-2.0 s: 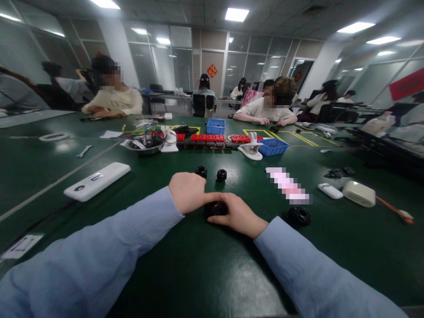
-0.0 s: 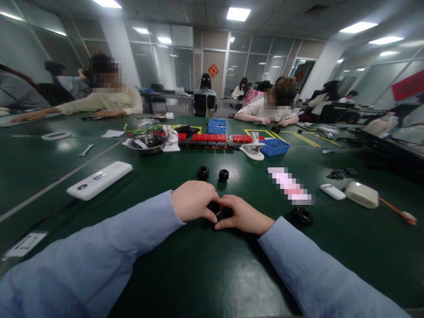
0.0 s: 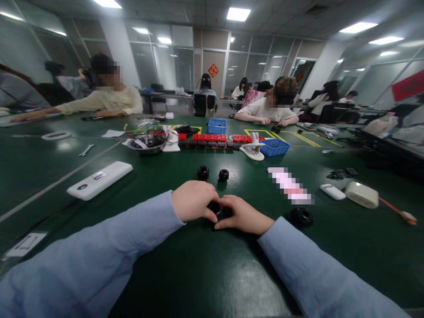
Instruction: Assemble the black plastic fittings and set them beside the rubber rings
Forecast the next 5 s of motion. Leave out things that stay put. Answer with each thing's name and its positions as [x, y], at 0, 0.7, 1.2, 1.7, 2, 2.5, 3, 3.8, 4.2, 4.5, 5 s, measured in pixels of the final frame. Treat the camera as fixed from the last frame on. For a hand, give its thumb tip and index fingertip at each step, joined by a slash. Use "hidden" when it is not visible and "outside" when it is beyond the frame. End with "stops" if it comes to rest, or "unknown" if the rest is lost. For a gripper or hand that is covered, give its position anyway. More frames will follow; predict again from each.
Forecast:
left hand: [216, 221]/[218, 204] [225, 215]/[206, 203] [236, 209]/[205, 202] [221, 205]/[214, 192] [210, 219]/[225, 205] [208, 222]/[224, 211] [210, 222]/[223, 209] [216, 220]/[217, 205] [224, 219]/[210, 202] [228, 210]/[206, 200] [236, 205]/[206, 200]
right hand: [213, 230]/[212, 210] [211, 225]/[221, 213] [209, 225]/[220, 214] [212, 226]/[218, 213] [213, 227]/[212, 208] [217, 234]/[211, 216] [217, 233]/[210, 214] [214, 232]/[214, 213] [211, 228]/[219, 214] [209, 223]/[222, 212] [208, 222]/[223, 211]

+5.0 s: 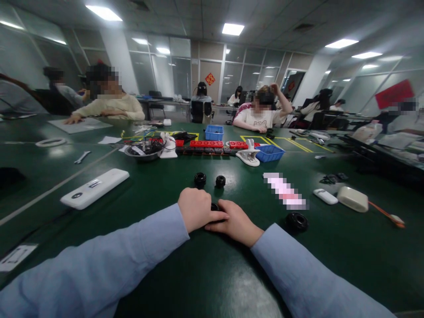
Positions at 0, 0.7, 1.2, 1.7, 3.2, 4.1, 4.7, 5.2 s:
black plastic fitting with threaded cap: [214, 211] [213, 210] [213, 220] [212, 224] [214, 224] [214, 221] [215, 217] [215, 215]
left hand: [232, 212]/[203, 207] [227, 207]/[198, 209] [212, 237]/[222, 202] [206, 235]/[220, 216] [207, 233]/[219, 220] [209, 230]/[216, 214] [216, 228]/[207, 210] [228, 220]/[202, 211]
right hand: [205, 228]/[220, 218] [206, 228]/[219, 217] [210, 238]/[211, 219] [216, 242]/[207, 222] [214, 243]/[206, 222] [210, 241]/[209, 220] [206, 235]/[215, 219] [205, 234]/[217, 218]

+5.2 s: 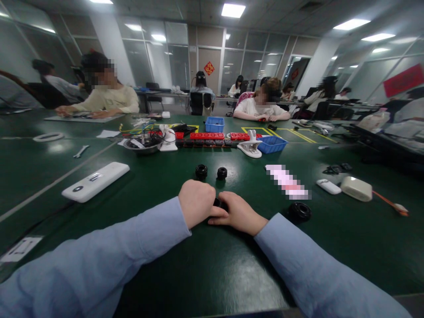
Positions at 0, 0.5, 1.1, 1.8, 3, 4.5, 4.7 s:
black plastic fitting with threaded cap: [217, 206] [217, 204] [216, 209] [216, 215] [218, 209] stops
left hand: [231, 211]/[205, 202] [233, 205]/[201, 202] [207, 213]/[225, 197] [208, 219]/[225, 209] [219, 217]/[214, 201] [223, 195]/[208, 191] [218, 214]/[224, 195]
right hand: [208, 224]/[220, 209] [209, 223]/[220, 210] [209, 224]/[210, 202] [217, 232]/[210, 213] [210, 228]/[214, 209] [210, 224]/[214, 205] [214, 227]/[215, 209]

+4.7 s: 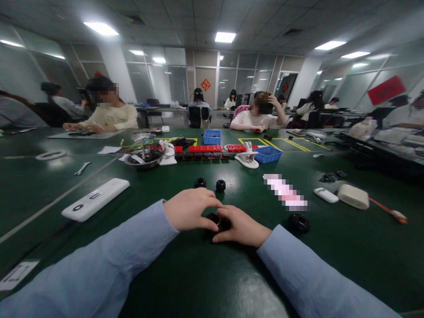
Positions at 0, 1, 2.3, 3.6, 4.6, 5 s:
black plastic fitting with threaded cap: [217, 225] [218, 235] [217, 234] [216, 220] [215, 233] [216, 236]
left hand: [217, 230]/[223, 209] [211, 244]/[227, 230] [211, 246]/[225, 228] [230, 223]/[206, 212] [208, 244]/[227, 225] [210, 246]/[227, 233]
right hand: [213, 243]/[214, 224] [220, 254]/[212, 236] [219, 254]/[211, 235] [208, 238]/[222, 225] [216, 252]/[207, 228] [218, 256]/[209, 237]

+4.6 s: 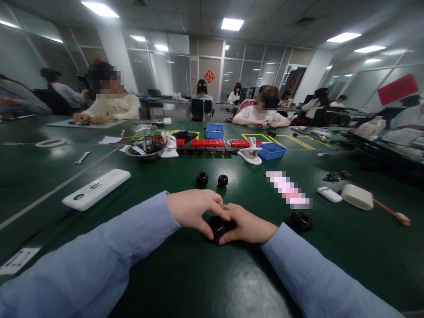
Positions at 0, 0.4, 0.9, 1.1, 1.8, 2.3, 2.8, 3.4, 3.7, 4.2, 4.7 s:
black plastic fitting with threaded cap: [218, 228] [219, 231] [219, 231] [220, 229] [220, 217] [221, 215] [219, 213] [221, 234] [222, 235] [222, 228] [222, 218]
left hand: [212, 239]/[230, 221] [213, 241]/[230, 229] [216, 243]/[227, 225] [218, 241]/[225, 222] [226, 225]/[214, 211] [235, 221]/[209, 209] [234, 213]/[211, 203] [216, 246]/[236, 231] [218, 246]/[234, 231] [223, 245]/[227, 225] [227, 227]/[214, 212]
right hand: [219, 246]/[210, 223] [220, 251]/[211, 232] [219, 250]/[213, 232] [218, 248]/[211, 228] [210, 235]/[221, 220] [210, 232]/[223, 220] [212, 232]/[222, 220] [222, 250]/[215, 232] [222, 252]/[215, 233] [220, 248]/[213, 230] [213, 236]/[215, 221]

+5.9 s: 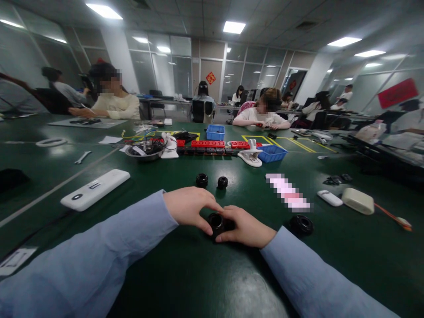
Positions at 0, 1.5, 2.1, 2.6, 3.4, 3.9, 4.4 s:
black plastic fitting with threaded cap: [217, 225] [219, 231] [221, 219] [218, 222] [220, 234] [221, 232] [223, 228]
left hand: [211, 234]/[224, 214] [212, 240]/[220, 223] [228, 228]/[208, 213] [216, 218]/[207, 203] [212, 239]/[229, 231] [215, 242]/[225, 229] [219, 236]/[219, 223]
right hand: [216, 243]/[214, 226] [217, 251]/[211, 229] [212, 236]/[221, 223] [213, 238]/[217, 222] [222, 254]/[213, 232] [219, 253]/[211, 231] [217, 250]/[214, 229]

